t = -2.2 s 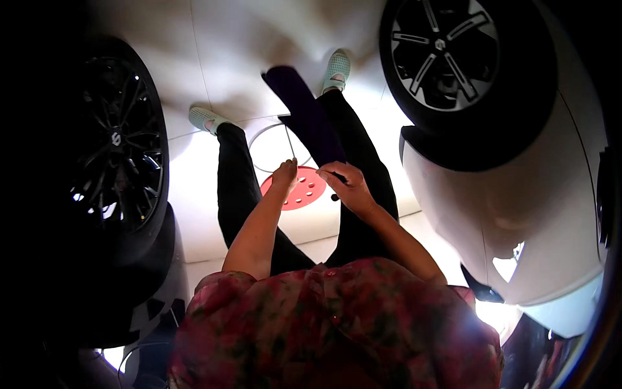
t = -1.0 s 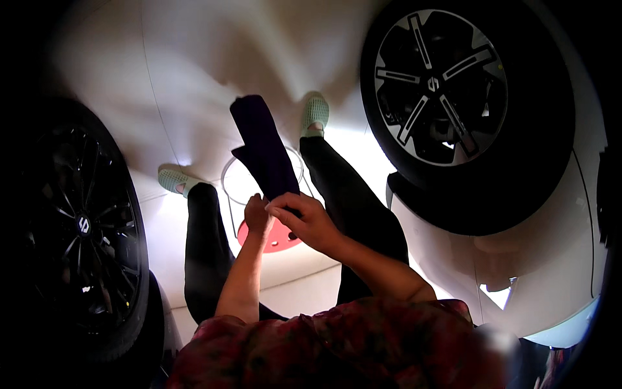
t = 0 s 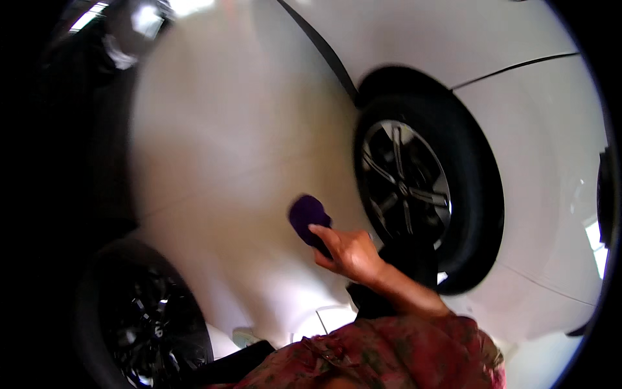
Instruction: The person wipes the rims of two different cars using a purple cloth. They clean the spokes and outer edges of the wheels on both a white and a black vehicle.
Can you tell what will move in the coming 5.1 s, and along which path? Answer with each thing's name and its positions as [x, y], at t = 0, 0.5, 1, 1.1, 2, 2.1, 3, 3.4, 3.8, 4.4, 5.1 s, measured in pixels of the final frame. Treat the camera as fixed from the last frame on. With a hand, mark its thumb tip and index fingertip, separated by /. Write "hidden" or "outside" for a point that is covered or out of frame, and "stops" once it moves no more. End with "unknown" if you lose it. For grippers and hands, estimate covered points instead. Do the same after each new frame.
purple cloth: [310, 220] [290, 318] [320, 385] outside [335, 301] [326, 293] [432, 165] [402, 111] [401, 119] [430, 224] [430, 209]
left hand: [318, 320]/[312, 322] [300, 307]/[288, 303] [317, 353]/[289, 342] [318, 368]/[304, 351] [335, 302]/[309, 279] [310, 295]/[279, 284] [325, 200]/[328, 195] [333, 204]/[334, 203] [328, 207]/[320, 208] [325, 212]/[312, 211] [321, 216]/[308, 210]
right hand: [319, 252]/[315, 225] [286, 302]/[280, 278] outside outside [377, 301]/[375, 281] [374, 298]/[378, 260] [435, 173]/[436, 153] [402, 115]/[388, 101] [404, 121]/[396, 113] [428, 232]/[426, 228] [421, 219]/[420, 214]

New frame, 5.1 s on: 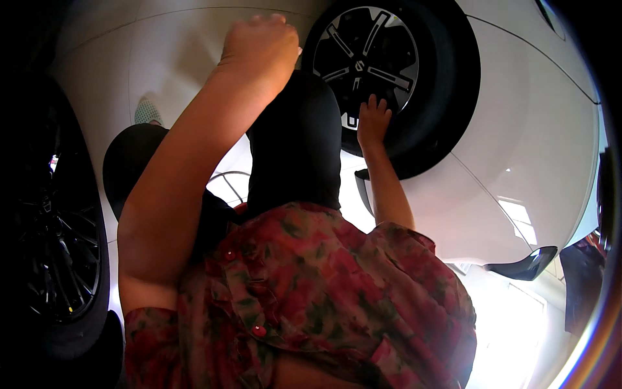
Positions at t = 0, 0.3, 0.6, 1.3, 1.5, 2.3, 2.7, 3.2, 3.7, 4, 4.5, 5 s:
purple cloth: [378, 107] [360, 102] [362, 85] [376, 43] [377, 44] [357, 24] [331, 48] [336, 51] [311, 65] [301, 92] [311, 94] [317, 109]
left hand: [294, 46]/[279, 37] [299, 49]/[283, 43] [291, 51]/[278, 43] [290, 63]/[276, 56] [291, 63]/[277, 54] [290, 81]/[279, 70] [288, 84]/[279, 70] [284, 95]/[279, 76] [271, 93]/[264, 76] [264, 87]/[259, 74] [262, 87]/[258, 80] [262, 79]/[264, 71]
right hand: [366, 112]/[366, 107] [350, 110]/[348, 103] [353, 87]/[350, 83] [380, 46]/[392, 36] [377, 47]/[387, 37] [354, 28]/[346, 14] [336, 46]/[333, 43] [327, 61]/[327, 51] [312, 70]/[313, 70] [305, 97]/[302, 91] [319, 90]/[333, 91] [320, 104]/[323, 100]

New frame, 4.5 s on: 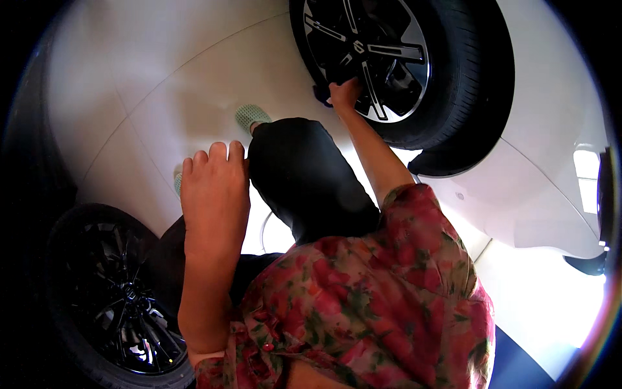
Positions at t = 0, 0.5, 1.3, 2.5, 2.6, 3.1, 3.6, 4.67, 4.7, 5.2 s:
purple cloth: [330, 92] [346, 105] [349, 92] [344, 100] [345, 92] [368, 7] outside outside outside [324, 20]
left hand: [240, 163]/[233, 157] [239, 149]/[238, 138] [236, 147]/[240, 137] [244, 134]/[250, 124] [248, 134]/[254, 124] [251, 134]/[253, 125] [254, 134]/[255, 126] [266, 145]/[265, 136] stops
right hand: [337, 85]/[352, 79] [346, 99]/[347, 93] [349, 95]/[348, 91] [347, 96]/[341, 88] [354, 92]/[347, 77] [360, 17]/[357, 3] [355, 1]/outside outside outside [321, 25]/[314, 19]

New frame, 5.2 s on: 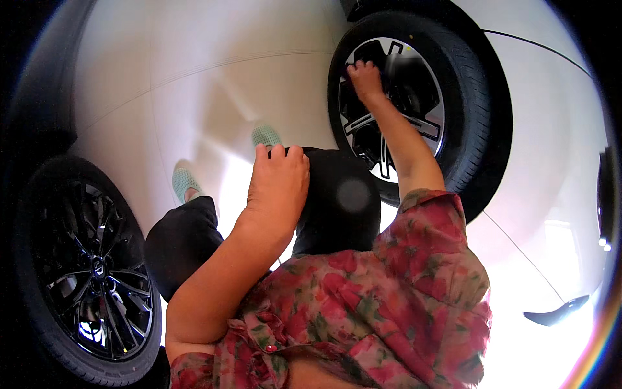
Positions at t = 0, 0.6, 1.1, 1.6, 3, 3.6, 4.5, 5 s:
purple cloth: [362, 74] [341, 88] [341, 110] [368, 115] [407, 163] [424, 183] [390, 96] [360, 92]
left hand: [291, 172]/[293, 163] [286, 179]/[289, 167] [272, 177]/[274, 170] [274, 165]/[275, 161] [422, 149]/[418, 133] [444, 183]/[439, 168] [423, 95]/[414, 70] [373, 65]/[366, 64]
right hand: [357, 77]/[354, 70] [343, 102]/[336, 94] [343, 116]/[340, 112] [384, 106]/[381, 92] [435, 165]/[423, 152] [416, 203]/[432, 166] [270, 244]/[270, 235] [231, 297]/[215, 289]

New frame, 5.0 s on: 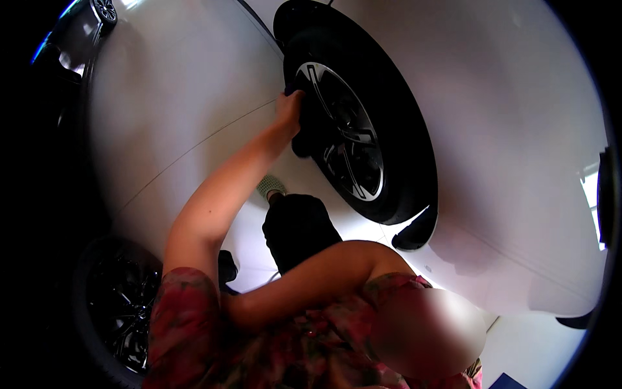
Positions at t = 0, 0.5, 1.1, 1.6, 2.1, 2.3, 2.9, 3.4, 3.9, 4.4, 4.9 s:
purple cloth: [306, 122] [330, 95] [326, 149] [332, 135] [296, 112] [325, 147] [290, 121] [280, 115] [288, 79] [320, 125] [286, 104]
left hand: [303, 90]/[302, 91] [334, 106]/[322, 79] [331, 156]/[345, 115] [333, 151]/[357, 128] [319, 121]/[327, 90] [329, 132]/[332, 105] [301, 114]/[300, 100] [300, 116]/[300, 92] [289, 74]/[290, 66] [304, 101]/[309, 100] [286, 94]/[292, 85]
right hand: [223, 329]/[212, 323] [241, 319]/[222, 312] [230, 328]/[206, 321] [236, 328]/[236, 312] [233, 315]/[233, 295] [226, 320]/[224, 300] [229, 310]/[230, 285] [231, 297]/[233, 271] [224, 303]/[223, 275] [232, 302]/[230, 274] [223, 305]/[219, 276]

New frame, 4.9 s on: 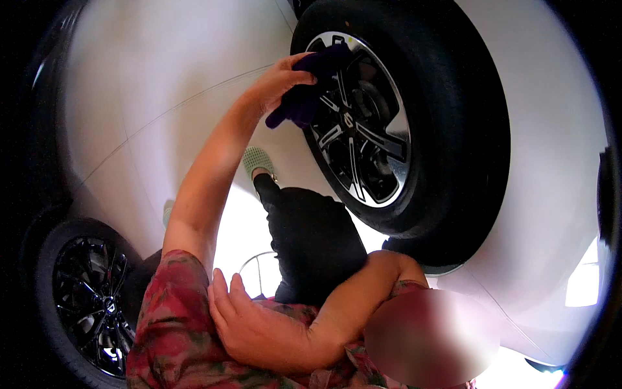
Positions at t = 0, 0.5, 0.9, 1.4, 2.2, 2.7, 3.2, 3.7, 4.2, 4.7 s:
purple cloth: [310, 88] [305, 121] [311, 151] [306, 122] [328, 97] [339, 152] [363, 181] [365, 201] [320, 176] [326, 184]
left hand: [315, 77]/[322, 67] [305, 105]/[304, 106] [323, 146]/[325, 137] [308, 109]/[307, 99] [341, 109]/[336, 78] [336, 148]/[345, 122] [348, 197]/[373, 177] [378, 192]/[380, 187] [329, 161]/[331, 162] [341, 190]/[352, 175]
right hand: [227, 326]/[220, 291] [238, 319]/[234, 283] [229, 326]/[223, 288] [236, 307]/[233, 269] [221, 320]/[214, 284] [215, 328]/[211, 288] [192, 333]/[190, 293] [193, 333]/[188, 295] [207, 330]/[200, 288] [217, 320]/[212, 278]

